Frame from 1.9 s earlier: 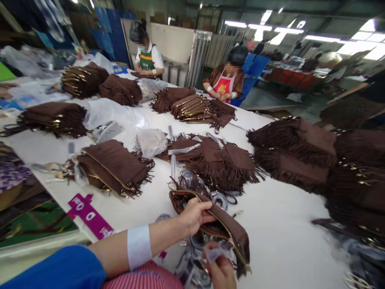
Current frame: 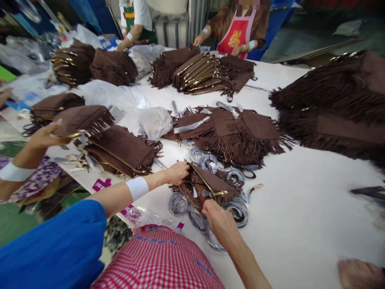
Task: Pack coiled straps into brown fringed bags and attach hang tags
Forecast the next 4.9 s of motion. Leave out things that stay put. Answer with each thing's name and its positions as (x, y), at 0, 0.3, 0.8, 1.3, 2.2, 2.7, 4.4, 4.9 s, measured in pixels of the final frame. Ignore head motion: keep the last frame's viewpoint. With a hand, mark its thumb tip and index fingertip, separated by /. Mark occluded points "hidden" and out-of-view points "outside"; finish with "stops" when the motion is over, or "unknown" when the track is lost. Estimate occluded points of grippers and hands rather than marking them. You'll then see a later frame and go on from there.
left hand: (185, 180)/(186, 179) (185, 179)/(184, 168) (181, 185)/(188, 175) (187, 189)/(187, 185) (186, 191)/(184, 185) (187, 194)/(186, 188) (189, 198)/(194, 195) (192, 199)/(193, 205)
right hand: (207, 209)/(205, 213) (204, 210)/(202, 213) (210, 208)/(208, 211) (197, 191)/(195, 194) (196, 201)/(195, 206) (196, 202)/(196, 207) (194, 200)/(192, 201) unknown

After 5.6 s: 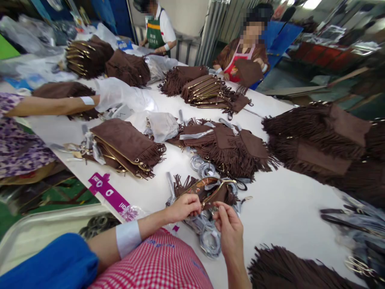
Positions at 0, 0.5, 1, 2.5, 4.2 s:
brown fringed bag: (208, 195) (207, 193) (207, 194) (207, 195) (212, 208)
left hand: (202, 208)/(199, 212) (199, 204)/(197, 209) (201, 213)/(200, 214) (196, 219)/(198, 219) (203, 204)/(205, 207)
right hand: (220, 205)/(216, 202) (208, 209)/(209, 205) (206, 213)/(206, 212) (203, 218)/(199, 220) (244, 247)/(228, 227)

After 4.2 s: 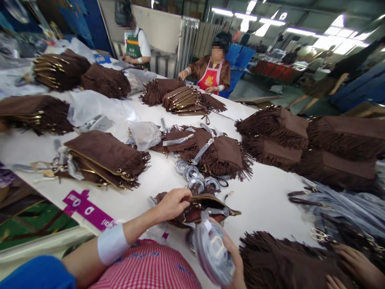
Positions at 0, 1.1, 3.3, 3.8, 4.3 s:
brown fringed bag: (199, 209) (182, 215) (169, 181) stops
coiled strap in plastic wrap: (212, 250) (184, 217) hidden hidden hidden
left hand: (187, 204)/(189, 206) (181, 195)/(181, 192) (143, 142)/(141, 141) (131, 133)/(131, 134) (162, 174)/(165, 174)
right hand: (223, 234)/(211, 221) (208, 236)/(209, 231) unknown

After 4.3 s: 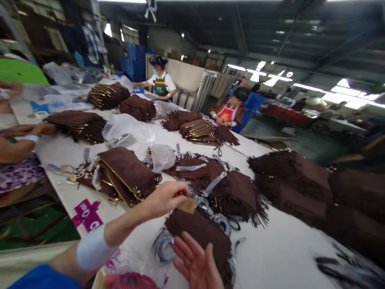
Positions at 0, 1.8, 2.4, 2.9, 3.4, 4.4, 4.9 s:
brown fringed bag: (203, 234) (200, 235) (199, 229) (191, 233) (189, 233) (192, 235) (192, 236)
white tag string: hidden (182, 263) (188, 240) (181, 243) (185, 232) (190, 230) (187, 225)
left hand: (183, 200)/(186, 201) (164, 220)/(166, 222) (179, 218)/(177, 222) (182, 233)/(178, 238) (184, 227)/(182, 230) (191, 232)/(188, 229) (188, 217)/(190, 219)

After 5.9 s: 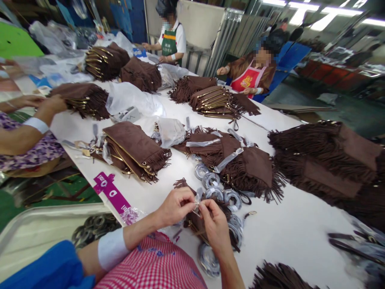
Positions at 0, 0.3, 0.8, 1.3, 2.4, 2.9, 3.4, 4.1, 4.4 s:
brown fringed bag: (203, 218) (203, 219) (209, 218) (212, 215) (193, 198) (148, 134) (141, 142) stops
white tag string: (197, 205) (194, 196) (189, 196) (199, 208) hidden hidden hidden hidden hidden
small clear plastic packet: (131, 215) (131, 215) (131, 215) (131, 215) (131, 215) (131, 215) (131, 215) (178, 231) (182, 246)
left hand: (196, 204)/(193, 210) (196, 202)/(192, 206) (194, 200)/(200, 197) (199, 214)/(206, 205) (203, 203)/(203, 199) (127, 125)/(137, 128) (153, 172)/(154, 170) (164, 220)/(163, 222) (173, 237)/(173, 234)
right hand: (201, 204)/(199, 211) (218, 211)/(217, 201) (207, 215)/(208, 210) (200, 214)/(193, 208) unknown

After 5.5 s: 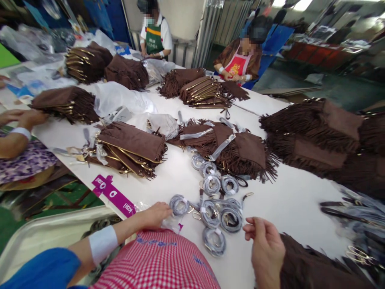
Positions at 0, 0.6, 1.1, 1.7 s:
coiled strap in plastic wrap: (179, 206) (179, 206) (187, 207) (184, 210)
small clear plastic packet: (159, 218) (153, 204) stops
left hand: (169, 225)/(174, 219) (210, 230)/(198, 241) (190, 202)/(189, 203) (197, 196)/(195, 203)
right hand: (255, 218)/(252, 221) (207, 226)/(203, 217) (219, 230)/(216, 236) (212, 215)/(210, 221)

